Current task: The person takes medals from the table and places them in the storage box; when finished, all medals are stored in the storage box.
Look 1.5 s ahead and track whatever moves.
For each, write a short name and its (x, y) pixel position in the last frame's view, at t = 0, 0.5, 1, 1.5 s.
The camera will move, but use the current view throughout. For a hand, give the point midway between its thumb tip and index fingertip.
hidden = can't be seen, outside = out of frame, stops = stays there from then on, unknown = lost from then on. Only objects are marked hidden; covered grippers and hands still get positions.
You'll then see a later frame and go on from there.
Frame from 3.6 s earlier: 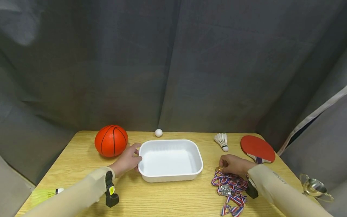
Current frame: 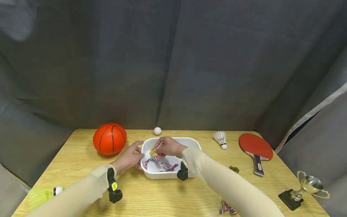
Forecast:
bronze medal with striped ribbon: (153, 153) (151, 161) stops
right hand: (161, 150) (160, 159) (160, 159) (164, 150)

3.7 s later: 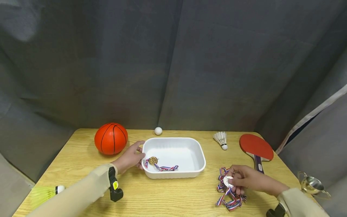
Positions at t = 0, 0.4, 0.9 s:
silver medal with striped ribbon: (228, 181) (230, 164) (228, 139)
right hand: (232, 178) (234, 163) (232, 138)

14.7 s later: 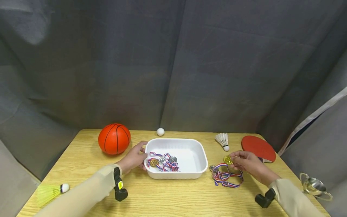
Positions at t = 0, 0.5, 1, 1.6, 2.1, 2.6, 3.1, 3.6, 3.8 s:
gold medal with striped ribbon: (228, 160) (224, 159) (217, 160) (217, 162) stops
silver medal with striped ribbon: (213, 169) (213, 169) (213, 169) (213, 169) (213, 169) (213, 169) (219, 159) (231, 146) (238, 138)
right hand: (234, 157) (230, 156) (223, 157) (221, 161) (218, 168) (219, 168) (224, 158) (236, 145) (242, 138)

